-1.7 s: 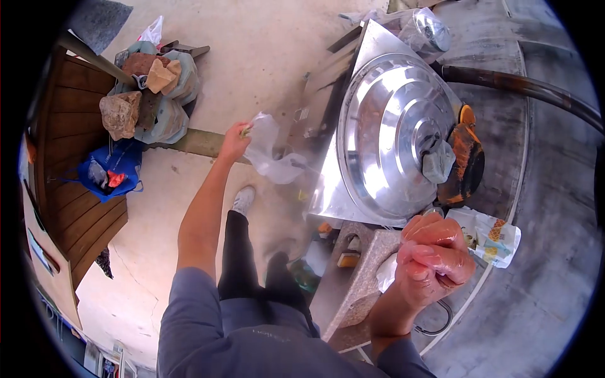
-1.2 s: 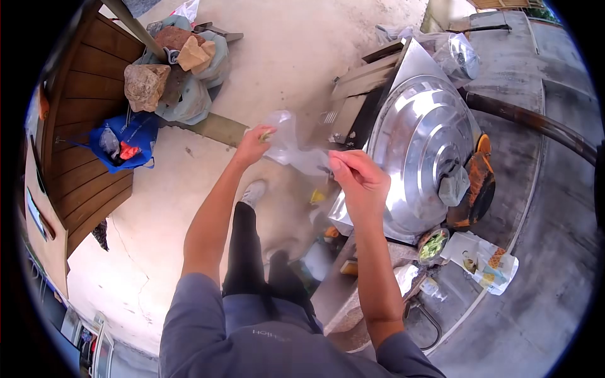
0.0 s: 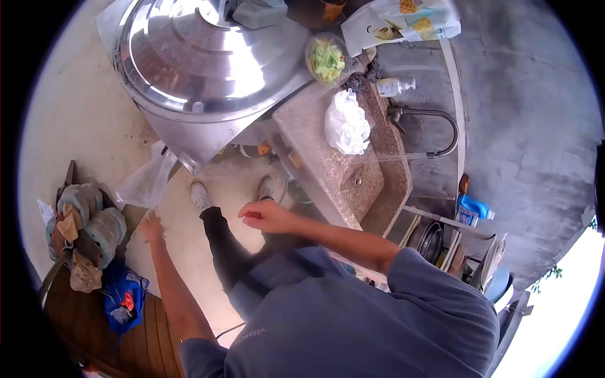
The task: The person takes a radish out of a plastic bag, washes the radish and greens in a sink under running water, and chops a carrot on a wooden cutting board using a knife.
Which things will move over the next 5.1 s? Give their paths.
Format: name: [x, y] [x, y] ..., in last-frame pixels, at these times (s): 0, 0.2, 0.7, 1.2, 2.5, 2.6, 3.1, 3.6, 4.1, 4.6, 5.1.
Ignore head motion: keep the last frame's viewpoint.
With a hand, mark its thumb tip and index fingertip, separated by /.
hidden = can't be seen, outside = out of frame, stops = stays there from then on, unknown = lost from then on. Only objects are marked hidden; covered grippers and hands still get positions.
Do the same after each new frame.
handful of green vegetable strips: [190, 210] [203, 212] [361, 187] [366, 185] [394, 159] [399, 160] [406, 162] [408, 157] [413, 158] [407, 151] [410, 151]
left hand: [158, 217]/[156, 213] [211, 214]/[211, 209] [364, 194]/[360, 192] [369, 191]/[366, 190] [395, 150]/[395, 153] [401, 150]/[403, 154] [407, 151]/[407, 150] [408, 154]/[409, 148] [410, 149]/[412, 149] [408, 141]/[411, 142] [406, 141]/[411, 144]
right hand: [246, 223]/[242, 215] [327, 210]/[322, 208] [349, 185]/[350, 181] [341, 177]/[342, 172] [401, 161]/[399, 160] [404, 163]/[402, 159] [415, 170]/[414, 161] [415, 162]/[419, 155] [422, 162]/[428, 153] [413, 162]/[416, 159] [415, 161]/[414, 159]

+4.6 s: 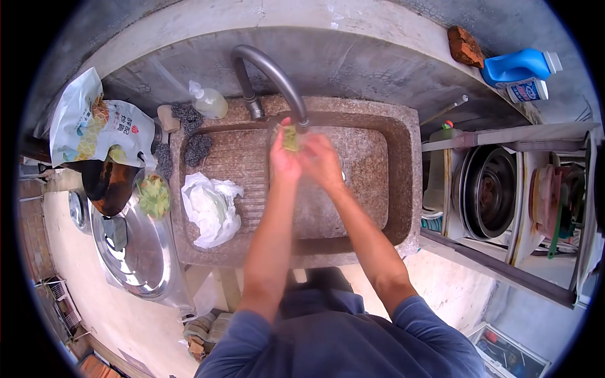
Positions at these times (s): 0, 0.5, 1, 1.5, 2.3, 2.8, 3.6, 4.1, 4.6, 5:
long white radish: [276, 169] [276, 169] [276, 169] [276, 169] [276, 169] [278, 189] [293, 175] [283, 172] [276, 171] [282, 179]
handful of green vegetable strips: [291, 140] [292, 137] [296, 140] [296, 140] [274, 175] [264, 193] [264, 202] stops
left hand: [276, 130]/[285, 122] [280, 129]/[290, 123] [287, 129]/[292, 125] [289, 128]/[295, 122] [312, 137]/[310, 137] [273, 189]/[266, 191] [267, 198]/[263, 196] stops
right hand: [303, 154]/[303, 145] [309, 145]/[308, 140] [309, 139]/[308, 137] [309, 146]/[305, 137] [319, 134]/[310, 126] [276, 187]/[290, 174] [294, 184]/[300, 164] [287, 179]/[291, 165] [299, 157]/[290, 157] [301, 158]/[289, 165]

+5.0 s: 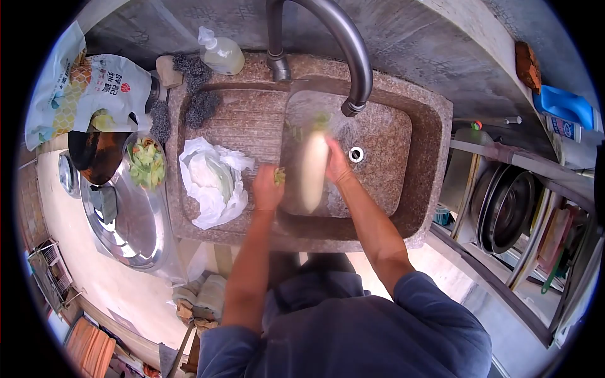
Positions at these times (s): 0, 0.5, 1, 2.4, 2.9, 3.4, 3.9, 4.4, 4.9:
long white radish: [314, 168] [336, 180] [344, 178] stops
small bunch of green vegetable bits: [294, 131] [294, 131] [294, 131] hidden hidden hidden hidden [322, 155] hidden
right hand: [327, 135]/[311, 139] [330, 143]/[332, 143] [329, 151]/[330, 144] [308, 143]/[307, 137] [305, 123]/[308, 122] [296, 119]/[298, 120] [296, 123]/[299, 123] [318, 144]/[313, 145] [314, 167]/[313, 172]

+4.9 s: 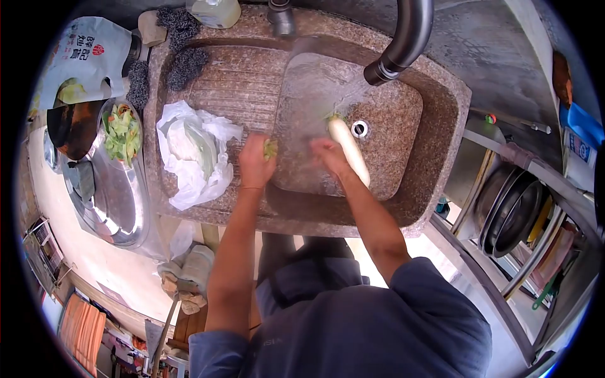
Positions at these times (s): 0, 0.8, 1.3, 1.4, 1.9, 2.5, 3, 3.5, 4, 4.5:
handful of green vegetable strips: [270, 148] [270, 148] [270, 148] [270, 148] [270, 148] [272, 134] [188, 172] [107, 148] [122, 130] [122, 130]
small bunch of green vegetable bits: hidden hidden hidden hidden hidden [349, 117] [292, 137] [104, 152] hidden hidden
left hand: [273, 145]/[267, 139] [273, 146]/[268, 139] [272, 145]/[269, 139] [273, 145]/[269, 139] [273, 145]/[268, 139] [281, 144]/[269, 143] [180, 192]/[180, 191] [65, 169]/[90, 139] [96, 151]/[93, 141] [58, 202]/[56, 191]
right hand: [313, 140]/[310, 145] [341, 92]/[341, 97] [327, 109]/[335, 104] [325, 110]/[332, 104] [336, 100]/[333, 102] [354, 91]/[347, 96] [286, 133]/[289, 138] [93, 132]/[98, 138] [108, 134]/[108, 128] [309, 153]/[306, 152]

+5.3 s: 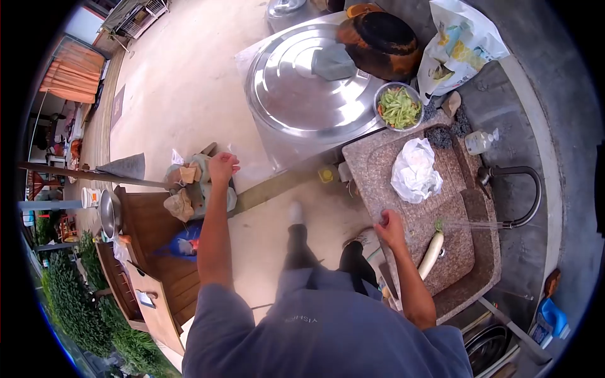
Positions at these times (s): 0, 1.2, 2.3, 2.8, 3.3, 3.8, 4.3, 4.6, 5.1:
long white radish: [431, 255] [431, 255] [431, 255] [431, 255] [431, 255] [437, 264] [461, 237] [461, 233] [468, 228]
left hand: [235, 156]/[235, 157] [244, 157]/[244, 153] [235, 157]/[237, 160] [278, 203]/[280, 201] [397, 227]/[399, 226] [418, 257]/[420, 255] [478, 228]/[480, 214] [478, 227]/[483, 216] [482, 213]/[479, 209]
right hand: [377, 225]/[384, 216] [370, 221]/[378, 210] [368, 220]/[378, 210] [370, 221]/[384, 210] [398, 225]/[403, 219] [439, 244]/[447, 238] [472, 228]/[473, 224] [472, 228]/[474, 222] [473, 230]/[481, 218]

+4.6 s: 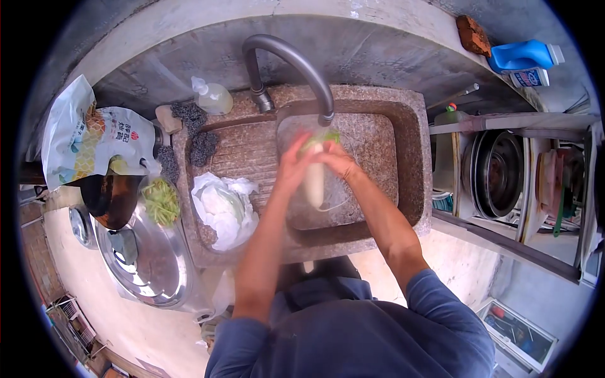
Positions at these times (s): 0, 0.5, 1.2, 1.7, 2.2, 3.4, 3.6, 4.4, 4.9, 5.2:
long white radish: [315, 174] [311, 164] [316, 154] [321, 171] [286, 190] [283, 207] stops
left hand: [315, 151]/[307, 131] [294, 143]/[295, 133] [316, 158]/[314, 148] [321, 170]/[315, 159] [294, 179]/[283, 171] [285, 199]/[284, 194] stops
right hand: [313, 159]/[308, 148] [314, 164]/[305, 140] [340, 176]/[338, 160] [316, 181]/[322, 169] [320, 195]/[316, 186] [321, 167]/[319, 164] [321, 149]/[319, 150] [291, 155]/[291, 154] [320, 165]/[320, 160] [315, 193]/[317, 193]

